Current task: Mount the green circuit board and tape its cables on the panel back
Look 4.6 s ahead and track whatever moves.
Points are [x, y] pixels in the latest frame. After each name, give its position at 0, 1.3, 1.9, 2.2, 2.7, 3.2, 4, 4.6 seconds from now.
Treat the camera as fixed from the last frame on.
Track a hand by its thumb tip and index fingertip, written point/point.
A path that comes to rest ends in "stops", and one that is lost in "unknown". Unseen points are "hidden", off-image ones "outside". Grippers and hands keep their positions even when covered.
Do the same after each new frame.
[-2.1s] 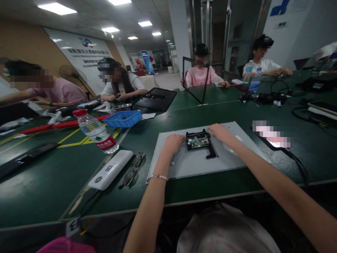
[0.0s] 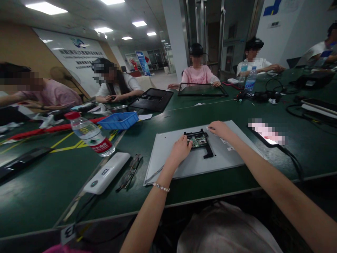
white flat ribbon cable: hidden hidden hidden hidden [221, 135] [215, 134] [212, 143] [214, 146]
left hand: [191, 142]/[188, 137] [191, 141]/[187, 136] [190, 142]/[188, 136] [190, 142]/[187, 135] [189, 137]/[187, 131] [188, 134]/[190, 126] [206, 151]/[213, 150] [206, 150]/[212, 146]
right hand: [211, 130]/[209, 130] [199, 132]/[197, 133] [199, 132]/[196, 133] [205, 125]/[201, 126] [228, 133]/[231, 132] [220, 134]/[218, 135] [215, 142]/[212, 142] [214, 141]/[213, 142]

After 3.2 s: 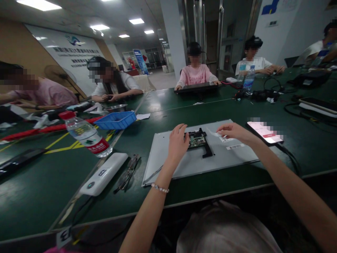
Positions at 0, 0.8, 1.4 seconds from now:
white flat ribbon cable: [214, 134] [211, 143] [213, 145]
left hand: [187, 133]/[188, 126] [205, 150]/[212, 149] [205, 150]/[211, 145]
right hand: [219, 134]/[217, 134] [214, 141]/[211, 142] [213, 140]/[212, 141]

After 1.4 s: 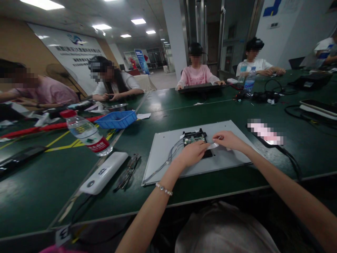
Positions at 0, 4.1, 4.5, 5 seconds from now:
left hand: [205, 150]/[211, 146] [189, 131]/[188, 122] [184, 139]/[184, 140] [190, 142]/[186, 136]
right hand: [213, 141]/[212, 142] [221, 133]/[217, 133] [220, 134]/[216, 134] [199, 133]/[196, 131]

